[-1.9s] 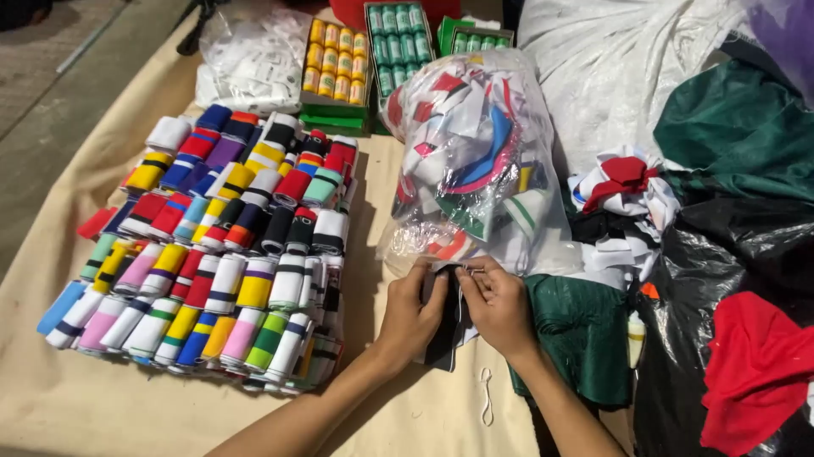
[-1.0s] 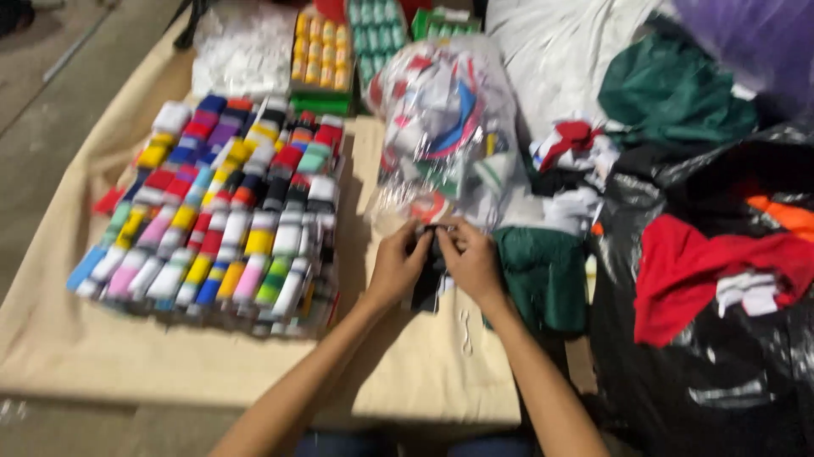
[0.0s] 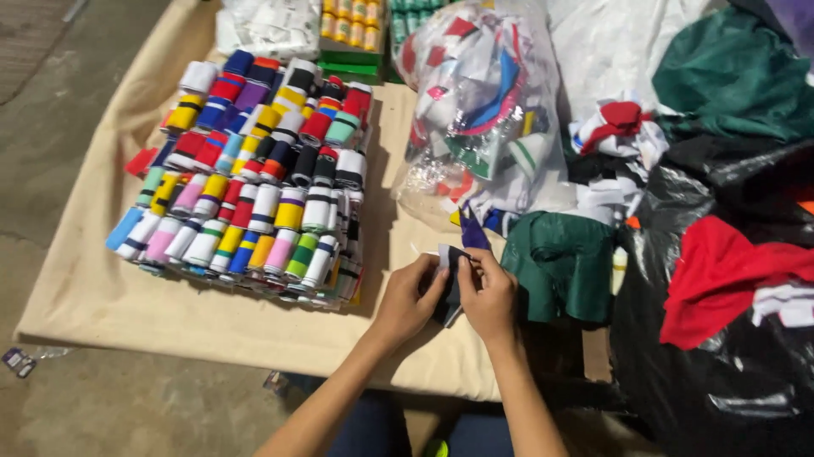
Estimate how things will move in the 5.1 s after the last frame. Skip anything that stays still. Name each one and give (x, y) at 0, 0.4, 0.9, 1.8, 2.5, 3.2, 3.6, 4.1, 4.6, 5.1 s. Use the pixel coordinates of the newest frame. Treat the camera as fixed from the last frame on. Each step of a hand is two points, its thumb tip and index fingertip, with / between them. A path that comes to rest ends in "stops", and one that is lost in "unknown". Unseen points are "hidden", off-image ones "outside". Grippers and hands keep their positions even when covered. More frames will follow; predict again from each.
left hand: (449, 275)/(445, 271) (444, 262)/(444, 258) (442, 260)/(446, 247) (439, 254)/(436, 231) (438, 254)/(442, 239) stops
right hand: (464, 259)/(460, 257) (467, 258)/(462, 257) (463, 260)/(456, 250) (464, 258)/(460, 239) (464, 255)/(457, 246) stops

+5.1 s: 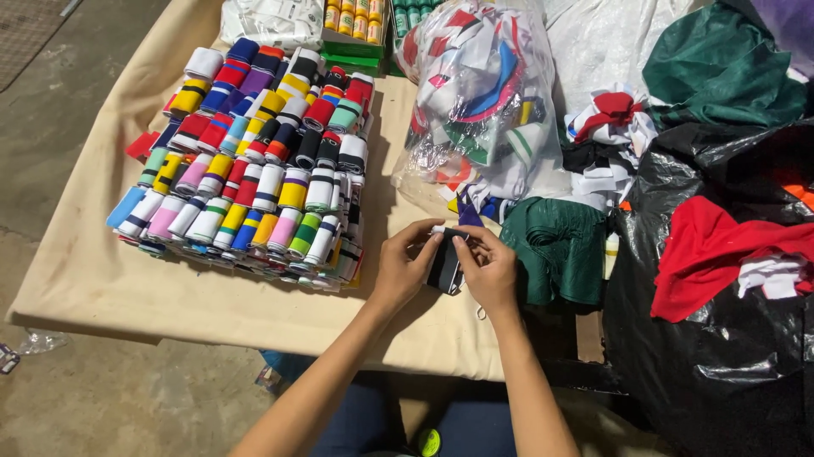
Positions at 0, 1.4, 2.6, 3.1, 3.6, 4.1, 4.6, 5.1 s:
black and white fabric strip: (446, 260) (434, 273) (435, 275) (433, 276) (459, 267) (443, 270) stops
right hand: (458, 243)/(457, 230) (452, 233)/(445, 223) (447, 242)/(450, 227) (454, 242)/(448, 224) (481, 243)/(478, 229) (457, 241)/(460, 220) stops

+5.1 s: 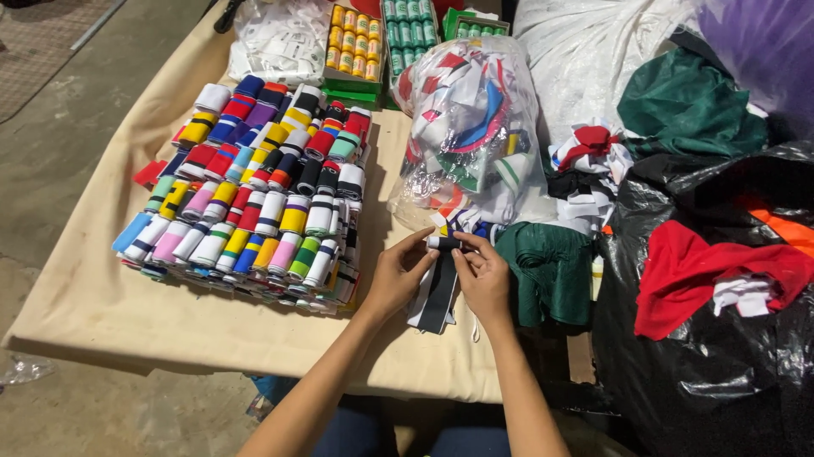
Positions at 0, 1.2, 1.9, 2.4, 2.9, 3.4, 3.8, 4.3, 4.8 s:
black and white fabric strip: (438, 283) (437, 283) (437, 280) (439, 283) (440, 283) (439, 302) (452, 271) (456, 276) (451, 267)
left hand: (435, 256)/(432, 231) (433, 254)/(432, 233) (430, 255)/(433, 237) (439, 257)/(438, 238) (438, 256)/(435, 242) (440, 255)/(439, 242) (435, 290)/(430, 269) (434, 310)/(421, 324) (414, 274)/(414, 303)
right hand: (454, 253)/(454, 235) (452, 256)/(453, 240) (449, 261)/(451, 240) (453, 260)/(457, 244) (453, 261)/(454, 246) (466, 261)/(465, 249) (475, 249)/(475, 237) (477, 248)/(477, 230) (487, 243)/(485, 225)

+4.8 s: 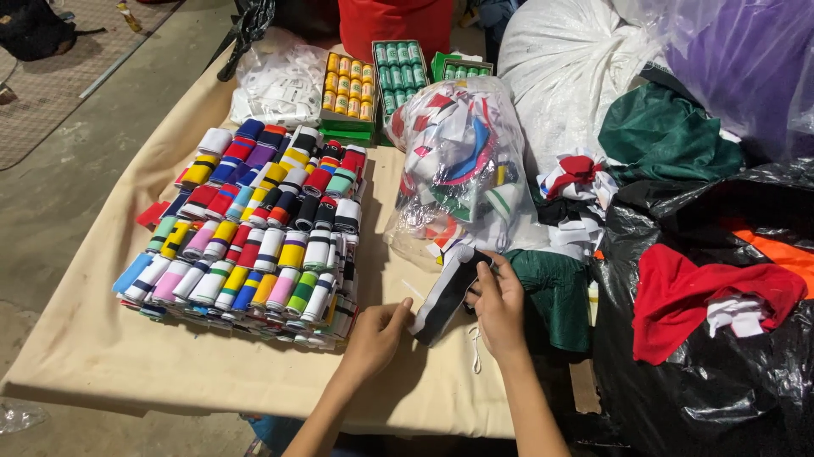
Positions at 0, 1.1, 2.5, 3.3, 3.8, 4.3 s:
black and white fabric strip: (445, 293) (458, 280) (464, 292) (458, 281) (445, 281) (437, 287)
left hand: (409, 302)/(410, 330) (432, 303)/(423, 310) (419, 300)/(424, 292) (429, 320)/(426, 288) (441, 279)/(438, 265) (447, 291)/(430, 285)
right hand: (480, 268)/(477, 251) (496, 263)/(496, 254) (488, 259)/(482, 248) (487, 265)/(485, 256) (460, 274)/(456, 261) (451, 284)/(474, 253)

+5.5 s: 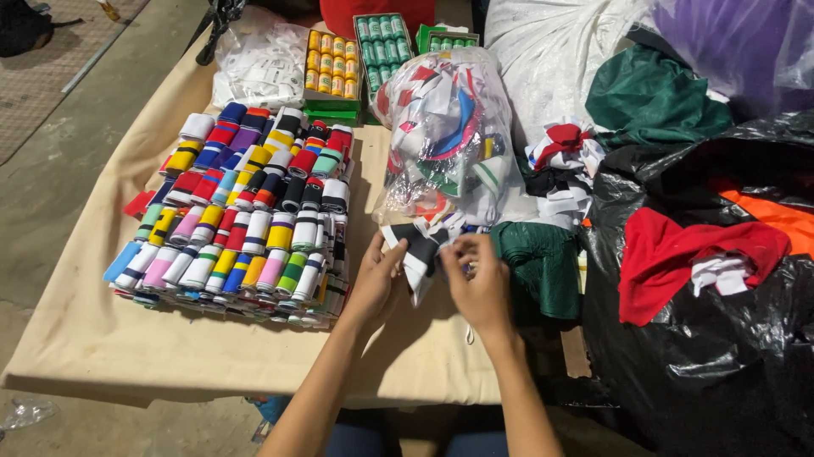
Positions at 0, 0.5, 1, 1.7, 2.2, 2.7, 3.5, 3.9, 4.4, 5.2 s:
black and white fabric strip: (418, 253) (408, 248) (427, 254) (432, 243) (425, 255) (430, 263) (442, 242) (418, 262) (431, 253) (413, 256)
left hand: (404, 243)/(402, 226) (406, 249)/(382, 227) (417, 299)/(422, 245) (431, 312)/(407, 279) (381, 216)/(405, 231) (433, 289)/(422, 283) (444, 290)/(439, 300) (429, 257)/(426, 263) (415, 267)/(442, 281) (419, 262)/(418, 261)
right hand: (439, 251)/(455, 239) (433, 271)/(434, 272) (452, 256)/(453, 240) (459, 239)/(470, 203) (439, 257)/(445, 222) (450, 250)/(447, 229) (456, 211)/(455, 203) (425, 280)/(439, 274) (460, 239)/(446, 211) (426, 270)/(450, 261)

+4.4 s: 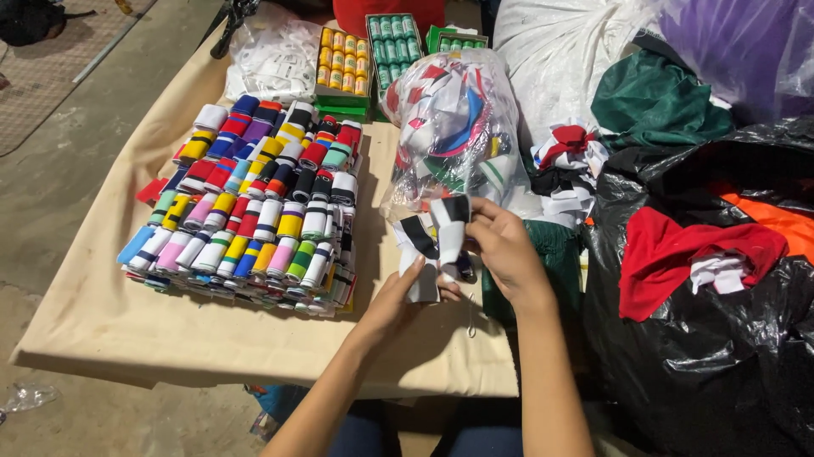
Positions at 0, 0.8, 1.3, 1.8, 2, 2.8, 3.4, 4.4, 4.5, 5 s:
black and white fabric strip: (435, 242) (417, 247) (425, 248) (414, 254) (415, 251) (412, 253) (428, 246) (445, 250) (449, 253) (411, 289)
left hand: (420, 256)/(445, 270) (423, 252)/(422, 253) (414, 241)/(426, 234) (406, 233)/(440, 254) (428, 254)/(434, 262) (417, 257)/(421, 269) (402, 256)/(429, 250) (438, 327)/(440, 327) (444, 352)/(426, 367) (423, 251)/(419, 237)
right hand: (463, 229)/(451, 202) (429, 260)/(453, 253) (458, 268)/(460, 251) (433, 270)/(420, 252) (437, 271)/(433, 257) (419, 285)/(414, 285) (460, 220)/(445, 216) (475, 158)/(470, 151) (477, 155)/(475, 148) (430, 231)/(428, 221)

